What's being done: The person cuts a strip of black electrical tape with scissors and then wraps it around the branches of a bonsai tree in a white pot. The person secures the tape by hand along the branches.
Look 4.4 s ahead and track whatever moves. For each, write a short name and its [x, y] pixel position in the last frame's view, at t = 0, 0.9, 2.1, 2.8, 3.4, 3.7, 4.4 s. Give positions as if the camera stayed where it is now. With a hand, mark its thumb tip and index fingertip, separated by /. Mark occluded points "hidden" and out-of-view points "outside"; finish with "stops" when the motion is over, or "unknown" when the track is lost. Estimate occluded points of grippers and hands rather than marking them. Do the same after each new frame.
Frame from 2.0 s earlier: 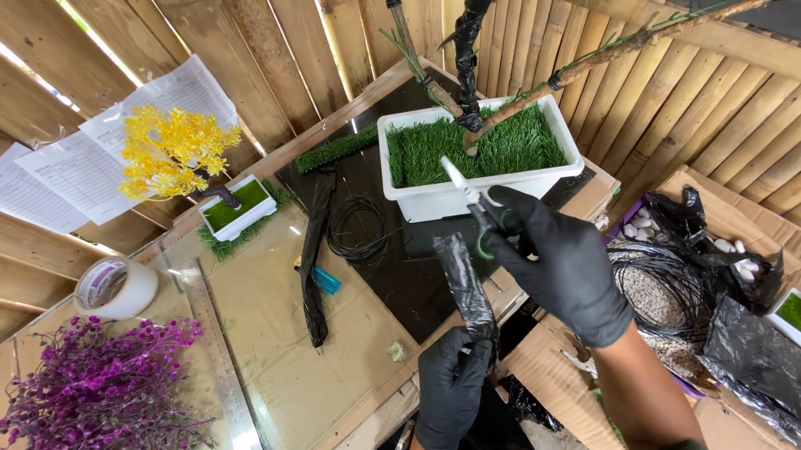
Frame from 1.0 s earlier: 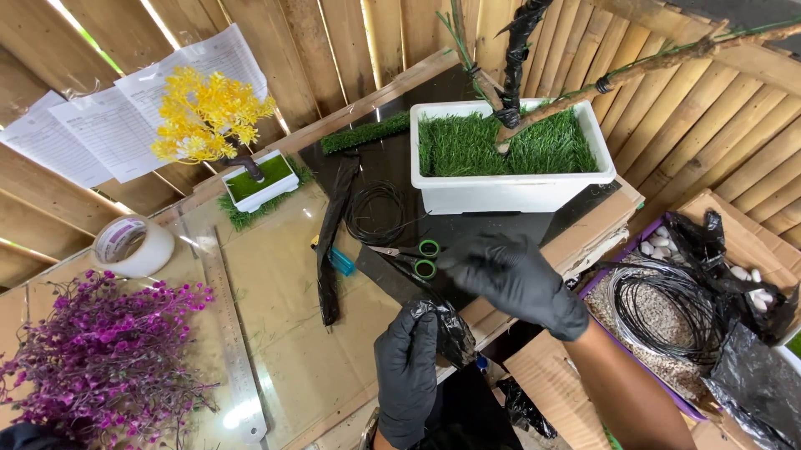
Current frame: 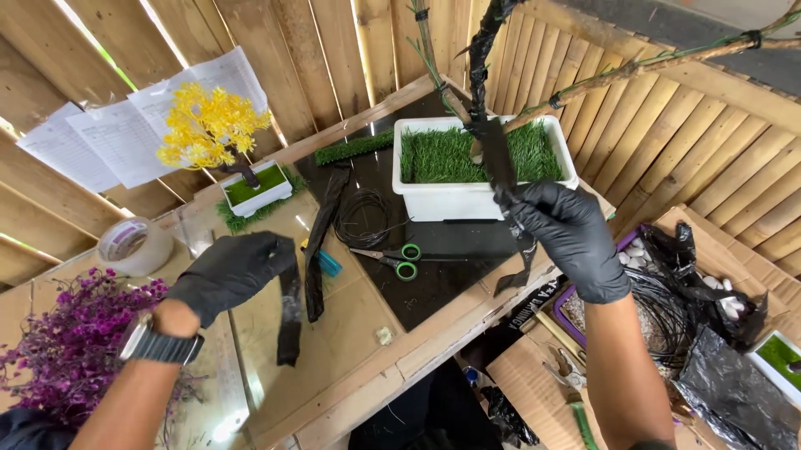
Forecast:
long black tape strip: [511, 206] [510, 193] [453, 87] [335, 44] outside outside outside
folded black tape strip: [289, 300] [246, 252] stops
left hand: [295, 250]/[284, 253] [482, 144]/[482, 128] [308, 11]/[315, 8] outside outside outside outside
right hand: [502, 208]/[507, 202] [541, 213]/[545, 207] [589, 175]/[595, 144] outside outside outside outside

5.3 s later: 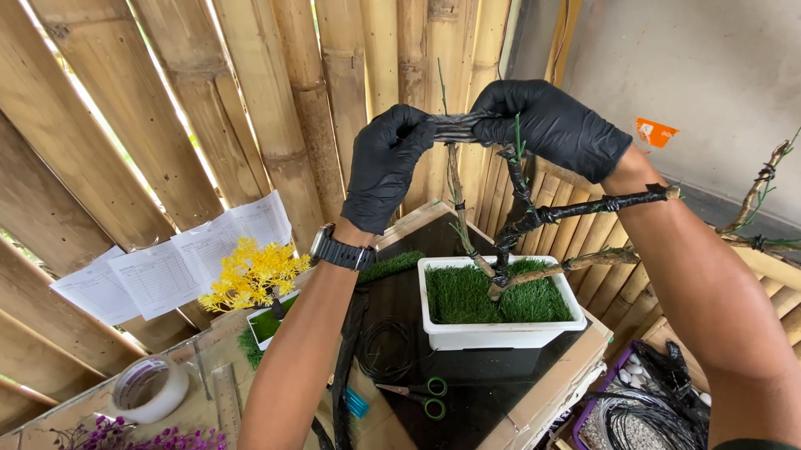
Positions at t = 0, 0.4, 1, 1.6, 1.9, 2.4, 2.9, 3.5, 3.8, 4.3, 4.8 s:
long black tape strip: [469, 127] [471, 131] [471, 146] [511, 75] [485, 98] [476, 106] [473, 111] [471, 115] [471, 117] [472, 125] [476, 128]
left hand: [431, 124]/[432, 134] [425, 128]/[425, 141] [436, 142]/[429, 156] [390, 89]/[402, 88] [413, 100]/[428, 95] [426, 103]/[433, 111] [429, 116]/[427, 122] [426, 121]/[426, 127] [424, 118]/[426, 121] [426, 128]/[429, 134] [431, 136]/[434, 139]
right hand: [477, 134]/[473, 124] [482, 125]/[485, 129] [492, 135]/[478, 134] [529, 63]/[517, 72] [495, 88]/[491, 90] [486, 99]/[483, 97] [475, 108]/[486, 105] [475, 112]/[487, 113] [476, 112]/[488, 113] [477, 129]/[487, 120] [480, 125]/[489, 127]

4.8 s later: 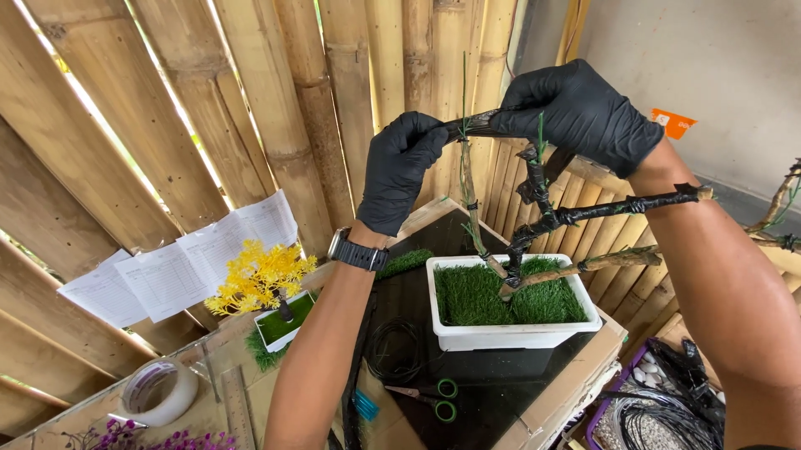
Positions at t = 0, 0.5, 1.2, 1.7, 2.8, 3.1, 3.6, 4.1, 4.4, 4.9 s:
long black tape strip: [488, 124] [490, 126] [500, 127] [487, 127] [499, 178] [470, 179] [459, 175] [438, 175] [460, 193] [471, 183]
left hand: [441, 133]/[444, 136] [447, 132]/[446, 140] [455, 130]/[459, 135] [452, 127]/[458, 129] [459, 132]/[452, 96] [477, 131]/[469, 102] [471, 128]/[462, 110] [465, 118]/[465, 139] [471, 119]/[460, 145] [472, 119]/[466, 143]
right hand: [493, 121]/[502, 123] [500, 126]/[506, 122] [512, 125]/[522, 130] [495, 123]/[499, 126] [473, 130]/[467, 118] [471, 132]/[474, 125] [467, 139]/[470, 120] [771, 32]/[781, 30] [642, 66]/[636, 55] [500, 165]/[479, 141]

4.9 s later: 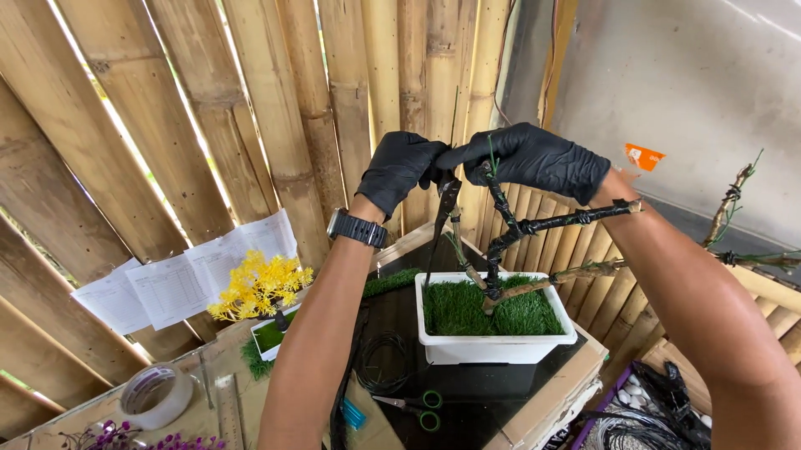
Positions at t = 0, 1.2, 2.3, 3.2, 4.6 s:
long black tape strip: [446, 202] [443, 221] [484, 163] [472, 164] [476, 205]
left hand: [448, 149]/[444, 169] [456, 152]/[439, 158] [450, 145]/[450, 143] [450, 160]/[448, 169] [437, 165]/[439, 147]
right hand: [467, 186]/[450, 166] [471, 214]/[451, 183] [509, 171]/[504, 144] [511, 154]/[502, 135] [442, 162]/[441, 155]

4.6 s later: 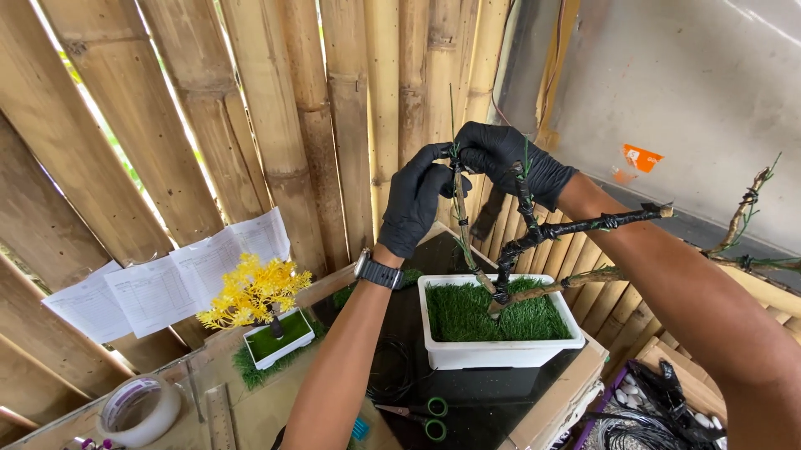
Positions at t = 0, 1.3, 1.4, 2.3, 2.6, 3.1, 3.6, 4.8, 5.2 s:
long black tape strip: [491, 206] [396, 221] [396, 225] [442, 162] [442, 172] [447, 165] stops
left hand: [453, 164]/[454, 145] [445, 160]/[435, 175] [458, 165]/[455, 172] [432, 184]/[445, 160] [438, 185]/[443, 153] [453, 198]/[442, 157] [458, 197]/[440, 156] [450, 185]/[447, 157] [443, 190]/[440, 157]
right hand: [455, 161]/[452, 154] [456, 178]/[458, 140] [446, 175]/[451, 149] [452, 157]/[462, 150] [438, 172]/[441, 155] [457, 177]/[447, 141] [462, 161]/[456, 141] [461, 170]/[450, 167] [460, 159]/[455, 149]

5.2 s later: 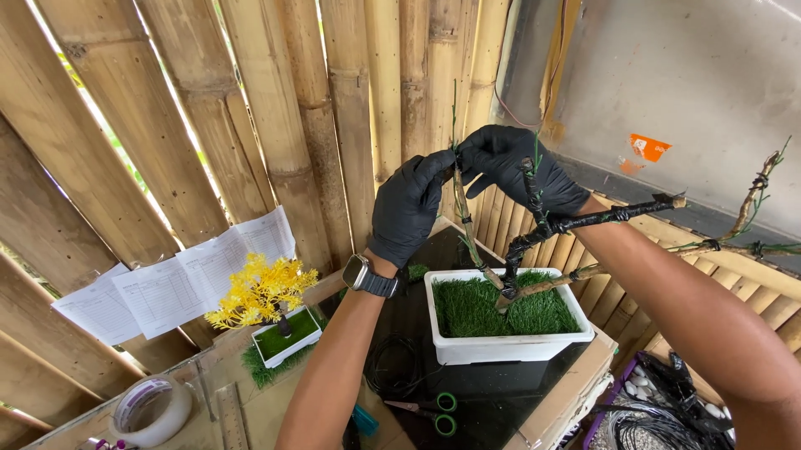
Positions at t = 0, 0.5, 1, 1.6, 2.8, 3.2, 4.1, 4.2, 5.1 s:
long black tape strip: [456, 160] [434, 183] [455, 168] [423, 233] [506, 229] [512, 195] [535, 160] [555, 159] [505, 162]
left hand: [447, 186]/[443, 152] [449, 189]/[442, 151] [454, 168]/[467, 151] [456, 165]/[463, 160] [447, 147]/[461, 144] [479, 167]/[468, 147] [471, 161]/[465, 160] [470, 162]/[466, 160] [476, 164]/[460, 157]
right hand: [464, 153]/[458, 144] [449, 151]/[454, 151] [480, 162]/[486, 146] [458, 187]/[480, 165] [483, 180]/[475, 171] [491, 187]/[491, 184] [567, 137]/[584, 136] [609, 79]/[591, 65] [537, 163]/[539, 135]

